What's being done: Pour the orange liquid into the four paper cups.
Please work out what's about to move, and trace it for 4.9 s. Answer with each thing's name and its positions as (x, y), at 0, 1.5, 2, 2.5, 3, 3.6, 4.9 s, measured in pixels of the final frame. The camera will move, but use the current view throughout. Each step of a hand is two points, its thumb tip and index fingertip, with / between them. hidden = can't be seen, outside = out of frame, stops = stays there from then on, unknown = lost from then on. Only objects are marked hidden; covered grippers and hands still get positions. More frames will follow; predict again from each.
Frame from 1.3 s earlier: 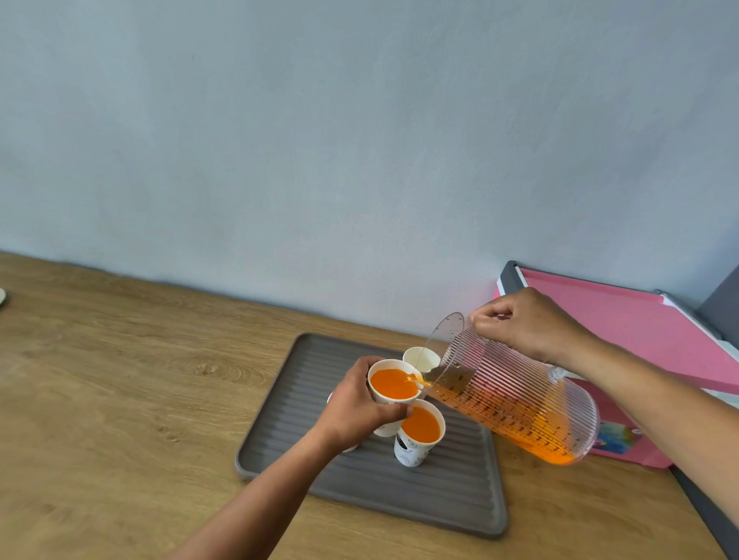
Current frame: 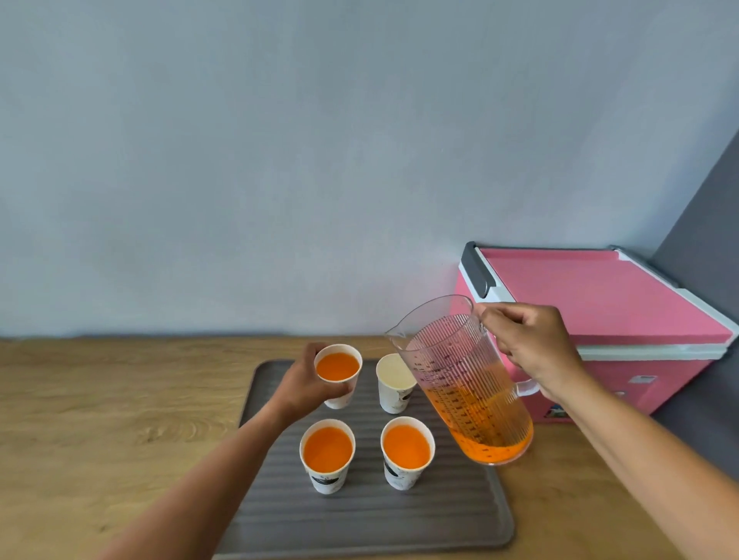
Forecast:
clear ribbed measuring pitcher: (464, 381) (511, 403) (541, 370) (555, 382) (562, 393) (562, 387) (553, 375)
white printed paper cup: (338, 375) (330, 391) stops
white printed paper cup: (395, 382) (404, 378) (427, 364) (434, 409) (436, 436) stops
left hand: (356, 384)/(332, 346) (413, 391)/(400, 346) (437, 377)/(405, 302) (437, 420)/(414, 360) (443, 439)/(412, 376) (452, 444)/(415, 373) (449, 431)/(418, 377)
right hand: (479, 304)/(470, 307) (527, 332)/(518, 326) (538, 286)/(527, 295) (511, 303)/(503, 309) (493, 315)/(509, 333) (483, 320)/(483, 331) (481, 310)/(473, 315)

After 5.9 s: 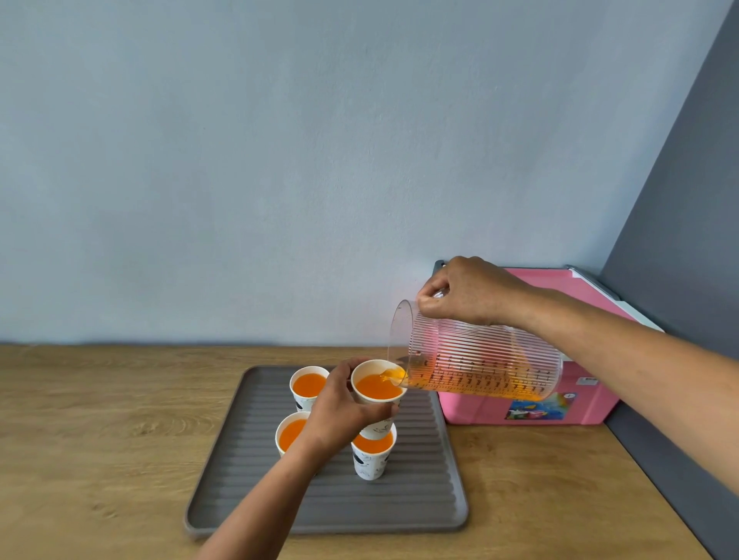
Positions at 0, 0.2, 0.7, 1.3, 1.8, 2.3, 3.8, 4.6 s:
clear ribbed measuring pitcher: (477, 354) (478, 355) (483, 358) (495, 381) (512, 368) (512, 367) (455, 387) (453, 398)
white printed paper cup: (378, 395) (379, 395) (383, 397) (390, 392) (409, 395) (412, 395) (372, 377) (370, 386)
left hand: (400, 407)/(373, 361) (401, 407)/(374, 362) (405, 408)/(377, 361) (412, 402)/(384, 357) (428, 407)/(405, 360) (433, 411)/(411, 364) (384, 384)/(365, 349) (379, 403)/(360, 364)
right hand: (419, 304)/(415, 305) (419, 303)/(415, 303) (426, 305)/(421, 308) (458, 314)/(454, 318) (457, 310)/(478, 323) (457, 311)/(483, 319) (485, 337)/(480, 335) (487, 353)/(483, 341)

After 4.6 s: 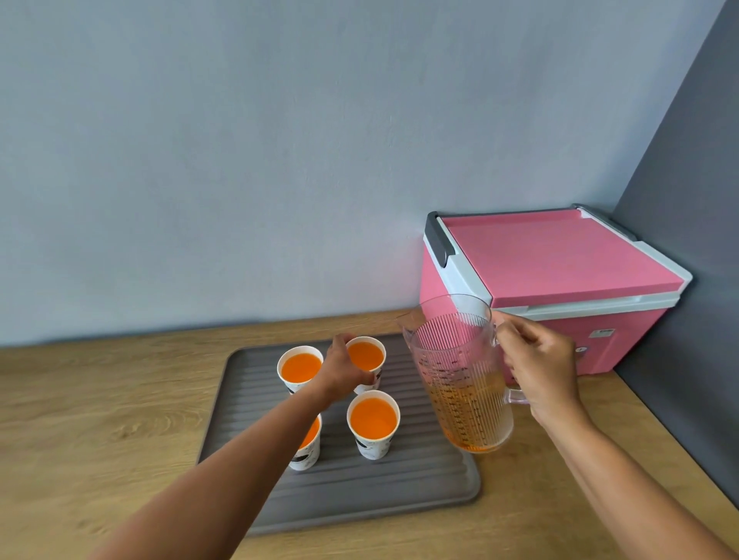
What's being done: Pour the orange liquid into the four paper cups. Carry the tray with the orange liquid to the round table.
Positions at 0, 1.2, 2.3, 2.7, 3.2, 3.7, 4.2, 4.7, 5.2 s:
clear ribbed measuring pitcher: (461, 375) (575, 414) stops
white printed paper cup: (306, 443) (306, 443) (306, 443) (306, 443) (296, 435) (300, 427) stops
left hand: (378, 379)/(353, 337) (592, 398)/(553, 360) (479, 403)/(475, 374) (321, 435)/(272, 385) (308, 480)/(281, 416) (313, 454)/(284, 412) (309, 468)/(269, 396) (292, 377)/(277, 345) (302, 383)/(289, 345)
right hand: (497, 323)/(493, 310) (645, 396)/(643, 372) (618, 386)/(615, 355) (397, 433)/(423, 382) (353, 467)/(381, 411) (349, 446)/(372, 407) (349, 464)/(383, 399) (362, 362)/(380, 331) (358, 368)/(371, 333)

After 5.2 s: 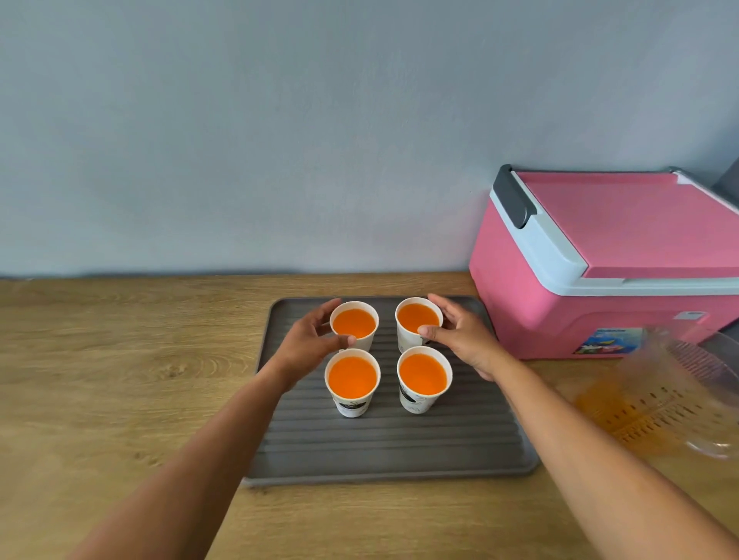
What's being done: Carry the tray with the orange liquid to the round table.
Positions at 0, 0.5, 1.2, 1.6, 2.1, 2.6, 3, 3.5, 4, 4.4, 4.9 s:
white printed paper cup: (354, 326) (352, 325) (352, 327) (352, 327) (352, 327) (347, 354) (344, 385) (371, 495) outside outside hidden
white printed paper cup: (417, 322) (413, 324) (413, 325) (413, 325) (413, 325) (412, 348) (421, 385) (477, 522) outside outside hidden
white printed paper cup: (352, 382) (352, 382) (352, 382) (352, 382) (352, 382) (347, 415) (338, 453) outside outside outside hidden
white printed paper cup: (423, 380) (423, 380) (423, 380) (423, 380) (423, 380) (422, 408) (424, 461) outside outside outside hidden
gray ribbed tray: (386, 384) (386, 384) (386, 384) (386, 384) (386, 384) (384, 413) (378, 459) outside outside outside hidden
left hand: (358, 340)/(341, 300) (355, 338)/(337, 300) (293, 354)/(290, 337) (271, 374)/(253, 345) (259, 382)/(255, 353) (249, 412)/(245, 377) (228, 438)/(230, 396) (220, 516)/(237, 459) outside outside outside
right hand: (416, 331)/(428, 294) (411, 332)/(424, 295) (481, 359)/(484, 346) (498, 374)/(512, 356) (512, 383)/(510, 354) (518, 403)/(513, 375) (541, 464)/(539, 430) outside outside unknown

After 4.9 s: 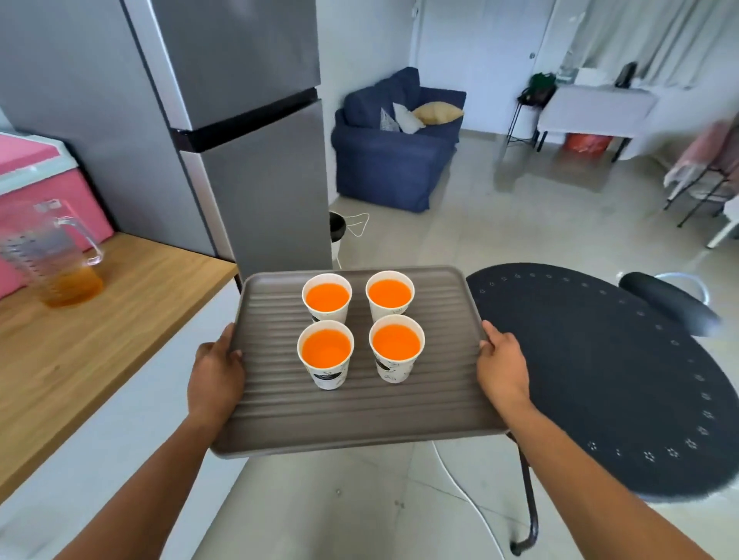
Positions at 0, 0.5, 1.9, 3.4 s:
white printed paper cup: (327, 299) (450, 279) (584, 288) (587, 313)
white printed paper cup: (389, 296) (506, 292) (632, 318) (630, 344)
white printed paper cup: (326, 354) (437, 326) (558, 312) (562, 334)
white printed paper cup: (396, 349) (501, 341) (607, 346) (608, 369)
gray ribbed tray: (359, 354) (465, 333) (582, 324) (587, 341)
left hand: (234, 349)/(231, 323) (366, 299)/(368, 276) (516, 270)/(521, 260) (521, 293)/(531, 282)
right hand: (491, 339)/(489, 319) (599, 360)/(602, 341) (693, 386)/(707, 383) (678, 401)/(696, 400)

